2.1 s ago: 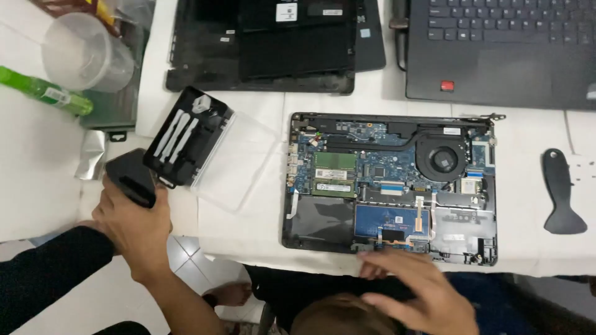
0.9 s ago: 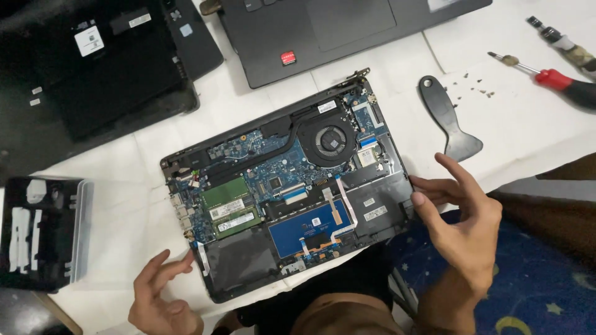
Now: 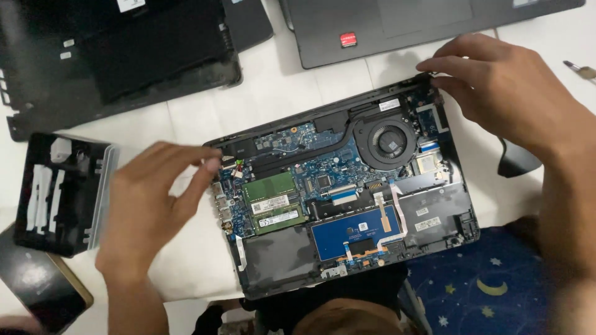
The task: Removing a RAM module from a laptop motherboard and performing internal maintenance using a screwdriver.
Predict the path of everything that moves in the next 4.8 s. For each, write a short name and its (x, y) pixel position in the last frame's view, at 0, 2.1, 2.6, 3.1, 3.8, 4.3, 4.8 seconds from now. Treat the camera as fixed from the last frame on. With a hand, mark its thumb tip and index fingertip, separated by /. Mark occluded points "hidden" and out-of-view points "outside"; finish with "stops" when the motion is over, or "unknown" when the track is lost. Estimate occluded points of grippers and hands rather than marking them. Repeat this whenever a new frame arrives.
left hand: (216, 165)/(216, 156) (218, 150)/(215, 141) (223, 154)/(217, 141) (245, 231)/(234, 229) (240, 234)/(236, 231) (240, 232)/(235, 227) (242, 229)/(238, 222)

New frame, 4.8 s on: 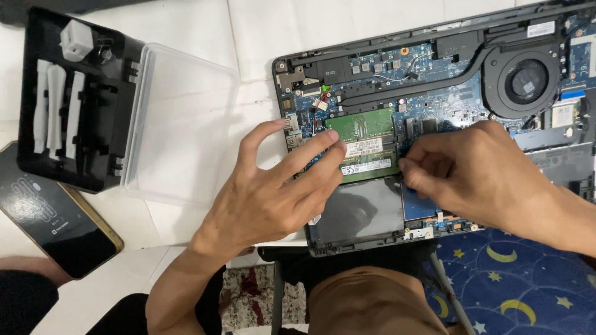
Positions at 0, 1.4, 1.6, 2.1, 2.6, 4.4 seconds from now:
green RAM module with white label: (367, 167) (369, 174) (385, 203) (437, 236) (446, 217) hidden
left hand: (342, 171)/(338, 162) (339, 182)/(325, 170) (350, 201)/(329, 171) (426, 224)/(408, 222) (454, 269)/(408, 214) (335, 173)/(333, 151)
right hand: (405, 168)/(412, 176) (377, 191)/(375, 178) (404, 219)/(409, 217) (445, 230)/(428, 218) (468, 221)/(483, 207) (503, 9)/outside

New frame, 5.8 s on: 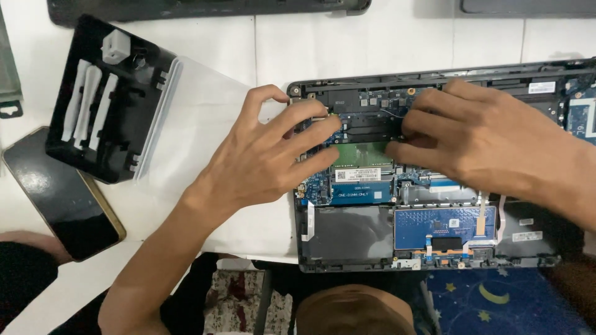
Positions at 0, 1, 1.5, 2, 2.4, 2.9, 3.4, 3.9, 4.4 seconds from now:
green RAM module with red and white label: (361, 154) (358, 153) (453, 18) outside outside stops
left hand: (323, 133)/(327, 149) (321, 140)/(325, 152) (298, 126)/(319, 138) (295, 117)/(310, 130) (294, 116)/(306, 125) (303, 130)/(317, 136) (328, 225)/(323, 192) (333, 263)/(307, 194) (325, 261)/(281, 179)
right hand: (428, 149)/(399, 149) (364, 141)/(374, 145) (494, 9)/(500, 8) outside outside outside outside outside (595, 180)/outside

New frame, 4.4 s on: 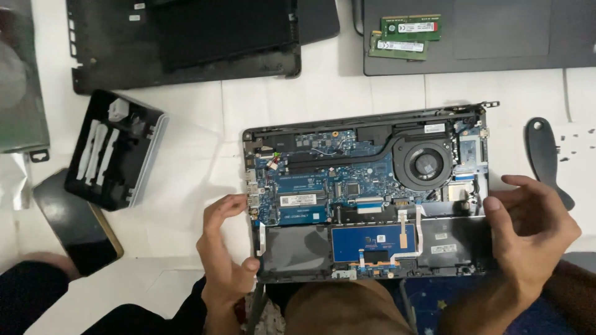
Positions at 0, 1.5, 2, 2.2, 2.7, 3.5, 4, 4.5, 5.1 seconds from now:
left hand: (254, 260)/(233, 200) (248, 234)/(223, 205) (249, 283)/(260, 295) (262, 293)/(259, 278) (269, 292)/(279, 295) (267, 294)/(275, 301) (260, 286)/(269, 300) outside/(346, 328) outside
right hand: (490, 194)/(507, 179) (510, 192)/(507, 187) (501, 145)/(522, 99) (503, 159)/(525, 112) (506, 200)/(522, 167) (507, 198)/(514, 184) (499, 201)/(514, 184) outside outside/(381, 326)

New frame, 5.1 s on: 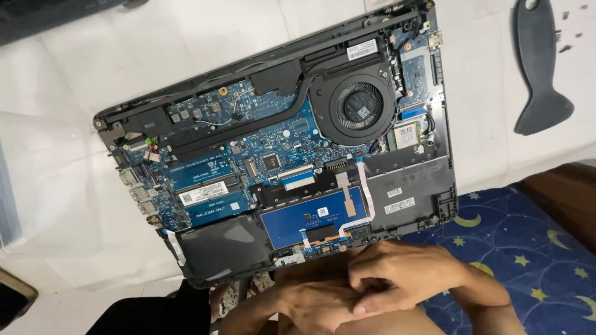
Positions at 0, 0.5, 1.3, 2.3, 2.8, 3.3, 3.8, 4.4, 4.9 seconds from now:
left hand: outside/(396, 310) outside/(405, 307) (361, 313)/(375, 302) outside/(386, 293) (342, 331)/(382, 297) outside/(385, 293) outside/(283, 287) outside/(13, 156) outside
right hand: (353, 314)/(356, 295) (358, 316)/(356, 296) (344, 317)/(343, 289) (341, 318)/(350, 292) (347, 318)/(345, 290) (347, 317)/(348, 286) (351, 321)/(351, 291) (348, 322)/(356, 316) outside/(343, 329)

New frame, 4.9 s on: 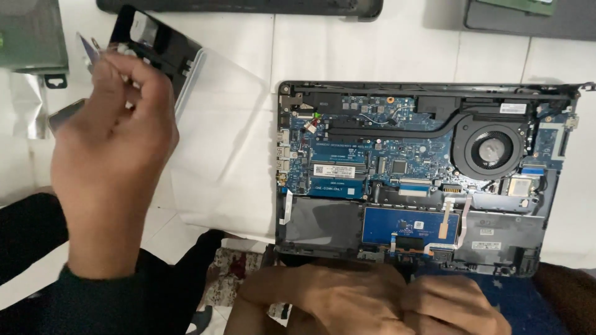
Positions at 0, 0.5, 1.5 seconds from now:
left hand: (96, 69)/(102, 56) (91, 264)/(105, 223) outside
right hand: (404, 326)/(400, 326) (394, 313)/(385, 313) (392, 319)/(399, 308)

